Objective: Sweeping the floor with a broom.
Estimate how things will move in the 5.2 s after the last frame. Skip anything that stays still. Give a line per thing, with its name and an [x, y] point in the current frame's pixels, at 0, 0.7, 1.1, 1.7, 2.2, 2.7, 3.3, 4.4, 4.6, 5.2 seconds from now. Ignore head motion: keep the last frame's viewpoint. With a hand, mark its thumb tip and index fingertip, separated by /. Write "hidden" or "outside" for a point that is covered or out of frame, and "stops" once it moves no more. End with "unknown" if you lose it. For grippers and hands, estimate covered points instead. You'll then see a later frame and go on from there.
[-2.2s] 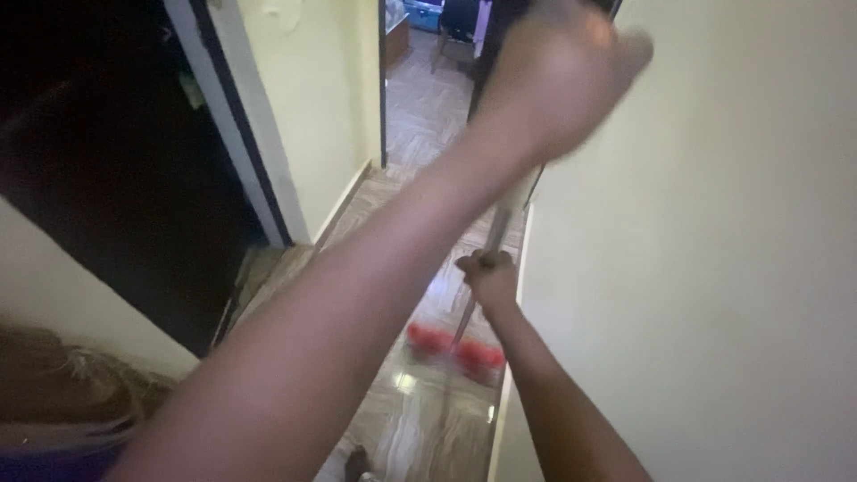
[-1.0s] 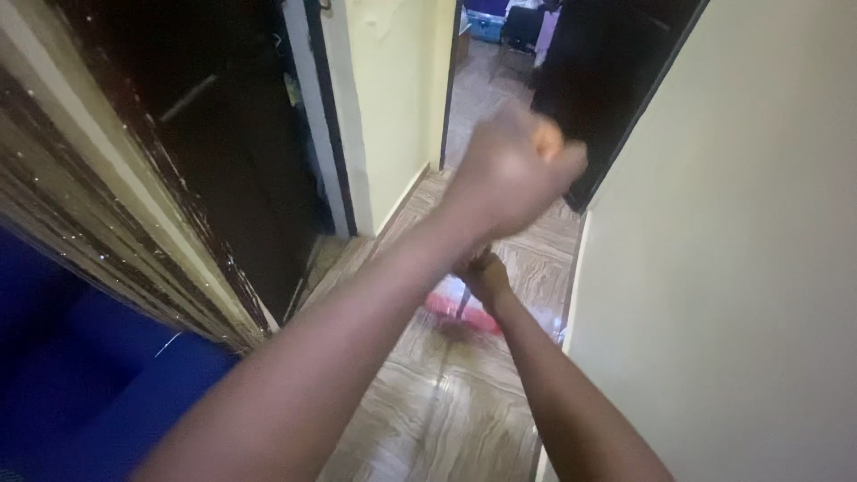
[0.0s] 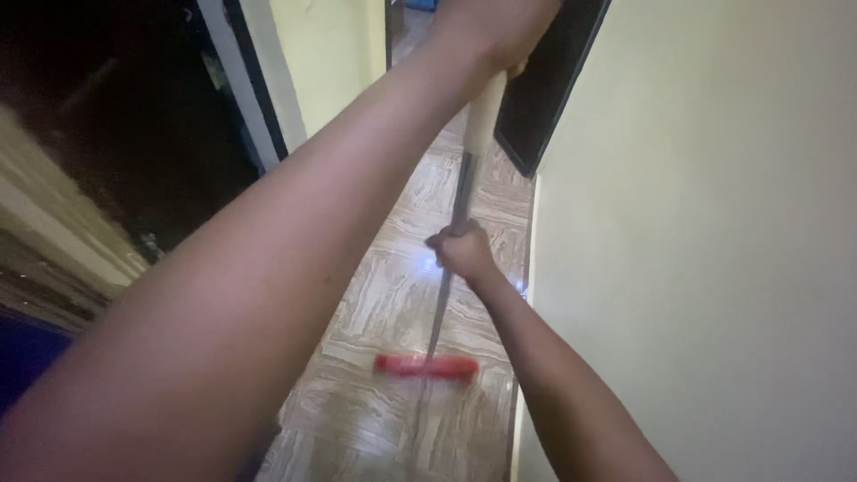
broom with red head and metal handle: [445, 288] [495, 299] [485, 321] [449, 342] [461, 307] [459, 311] [442, 323] [423, 302] [423, 306] [432, 312]
left hand: [576, 11]/[544, 46] [579, 213]/[552, 231] [597, 153]/[568, 174] [553, 18]/[523, 63] [566, 231]/[532, 247] [559, 126]/[539, 135] [581, 68]/[557, 84] [504, 139]/[476, 146] [511, 102]/[486, 120] [557, 17]/[536, 56]
right hand: [428, 240]/[436, 250] [475, 271]/[476, 261] [464, 274]/[475, 286] [428, 282]/[436, 291] [454, 268]/[454, 257] [438, 263]/[447, 276] [408, 279]/[424, 290] [406, 263]/[417, 272] [407, 264]/[418, 274] [420, 269]/[418, 269]

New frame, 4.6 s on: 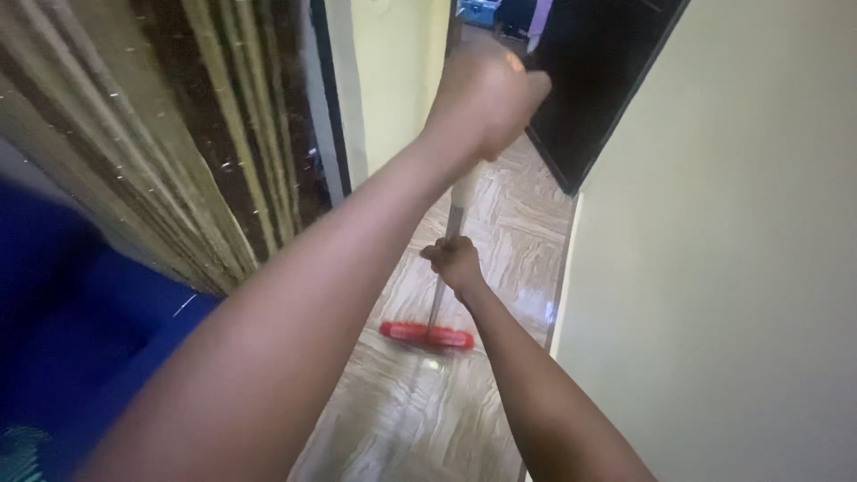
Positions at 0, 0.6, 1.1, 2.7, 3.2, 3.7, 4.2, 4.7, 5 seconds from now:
broom with red head and metal handle: [439, 292] [448, 297] [430, 290] [382, 359] [407, 331] [426, 335] [455, 334] [495, 375] [483, 389]
left hand: [540, 78]/[513, 98] outside/[568, 31] [512, 199]/[483, 212] outside/[469, 27] [503, 176]/[480, 201] [488, 37]/[467, 68] outside/[550, 18] [621, 235]/[594, 245] [618, 200]/[580, 227]
right hand: [424, 252]/[435, 262] [438, 256]/[435, 256] [423, 237]/[400, 230] [381, 303]/[382, 306] [392, 275]/[400, 271] [400, 286]/[417, 292] [433, 282]/[438, 291] [485, 292]/[483, 280] [473, 317]/[490, 324]

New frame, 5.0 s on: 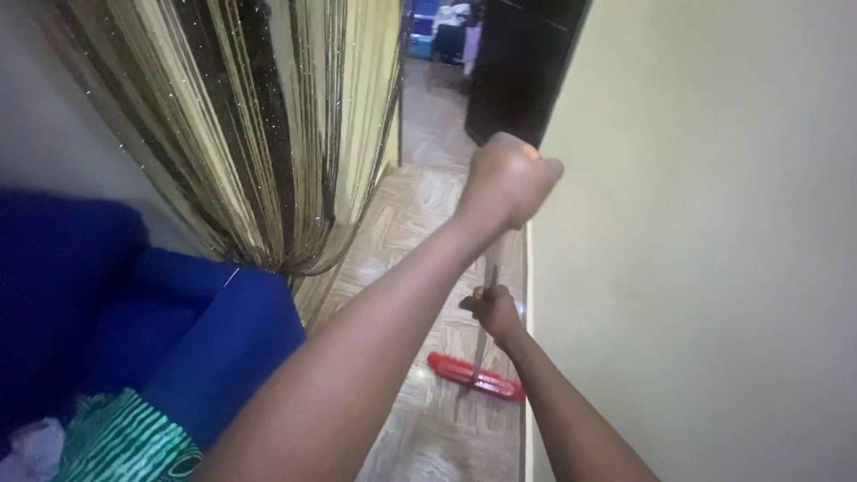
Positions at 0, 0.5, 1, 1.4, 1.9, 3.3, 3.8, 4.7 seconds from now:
broom with red head and metal handle: [482, 340] [469, 378] [453, 317] [461, 324] [490, 352] [493, 306] [497, 293] [498, 284]
left hand: [554, 166]/[535, 189] [566, 150]/[550, 178] [594, 142]/[567, 184] [542, 190]/[526, 207] [590, 162]/[571, 191] [585, 202]/[558, 226] [595, 134]/[571, 163] [581, 154]/[559, 185]
right hand: [463, 302]/[478, 305] [459, 335]/[470, 341] [465, 270]/[463, 269] [453, 285]/[459, 280] [464, 307]/[477, 313] [482, 278]/[479, 259] [481, 267]/[488, 277] [498, 248]/[479, 243]

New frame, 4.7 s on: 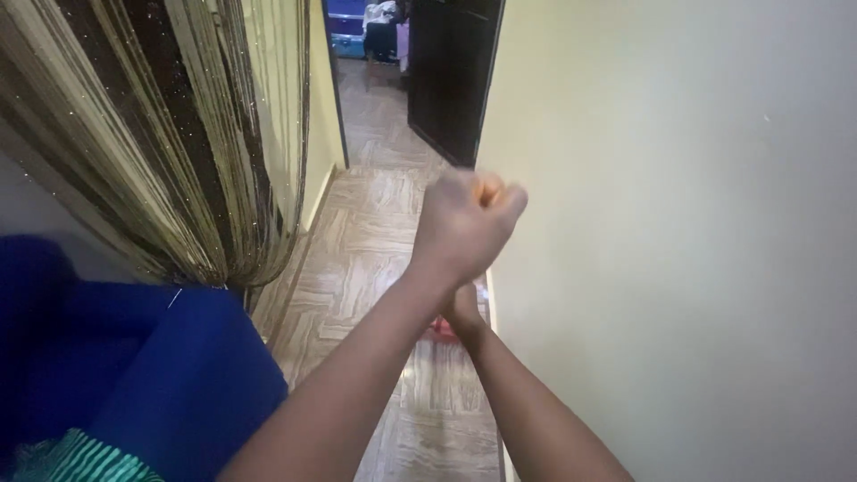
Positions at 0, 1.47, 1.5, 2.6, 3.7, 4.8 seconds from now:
broom with red head and metal handle: [442, 328] [417, 337] [420, 334] [415, 331] [420, 347] [373, 376]
left hand: [509, 192]/[489, 229] [500, 150]/[474, 201] [502, 166]/[475, 215] [514, 293]/[489, 315] [490, 179]/[467, 231] [417, 199]/[406, 234]
right hand: [442, 278]/[424, 272] [405, 294]/[415, 282] [407, 294]/[417, 277] [458, 313]/[441, 302] [436, 280]/[425, 274] [354, 310]/[347, 303]

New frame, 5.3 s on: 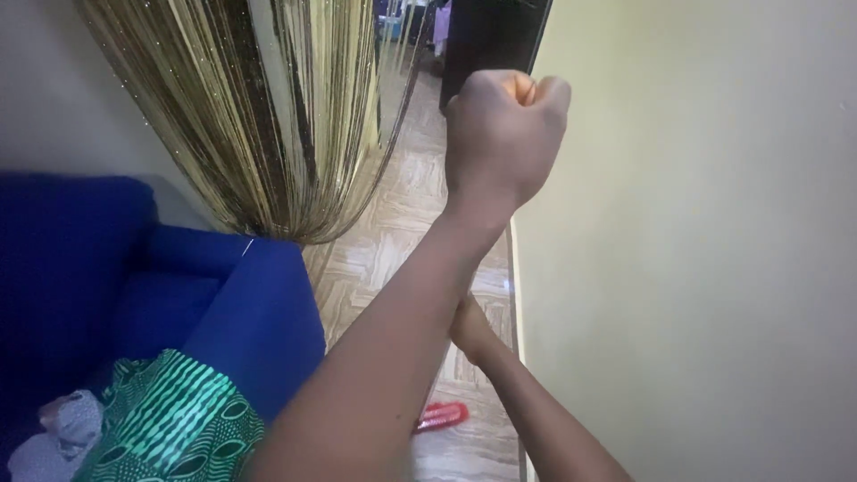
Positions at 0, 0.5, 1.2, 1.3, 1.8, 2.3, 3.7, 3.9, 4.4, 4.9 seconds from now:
broom with red head and metal handle: [431, 415] [444, 339] [450, 351] [453, 356] [488, 389] [519, 353] [505, 371] [472, 354] [407, 324] [364, 356]
left hand: [548, 91]/[528, 144] [551, 152]/[522, 204] [532, 246]/[498, 272] [547, 235]/[511, 262] [688, 131]/[649, 191] [641, 265]/[599, 291] [713, 124]/[638, 181] [669, 184]/[596, 237] [508, 303]/[479, 323] [545, 238]/[523, 266]
right hand: [430, 310]/[433, 292] [423, 282]/[423, 263] [437, 318]/[429, 299] [448, 307]/[439, 293] [473, 329]/[477, 321] [486, 309]/[490, 287] [491, 320]/[497, 321] [479, 297]/[479, 295] [443, 309]/[428, 292] [419, 318]/[414, 298]

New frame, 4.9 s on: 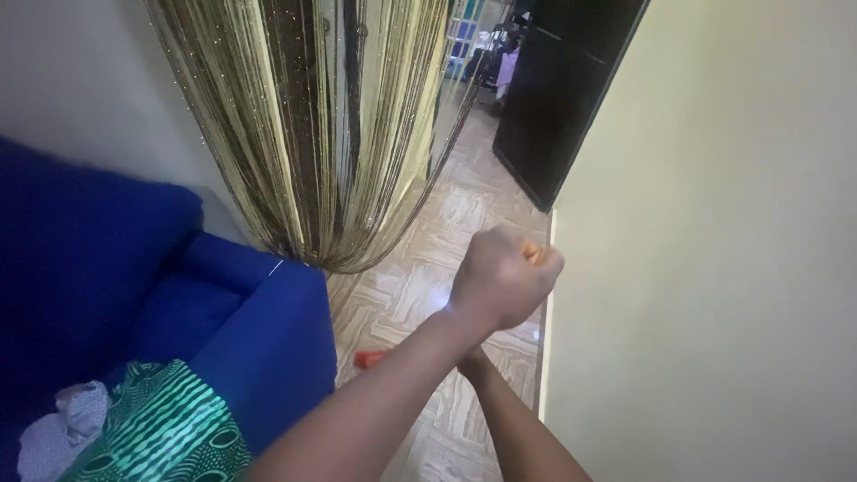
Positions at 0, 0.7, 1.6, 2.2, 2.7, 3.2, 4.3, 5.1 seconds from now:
broom with red head and metal handle: [370, 359] [421, 332] [432, 311] [454, 387] [465, 376] [465, 391] [503, 298] [537, 250]
left hand: [549, 253]/[527, 280] [561, 99]/[530, 147] [531, 286]/[495, 299] [583, 156]/[551, 212] [636, 229]/[567, 276] [554, 289]/[518, 320] [596, 190]/[558, 208] [654, 78]/[616, 115]
right hand: [431, 330]/[428, 311] [427, 303]/[430, 295] [468, 308]/[465, 288] [443, 343]/[458, 353] [471, 332]/[480, 330] [468, 334]/[462, 319] [488, 270]/[491, 263] [509, 239]/[515, 251]

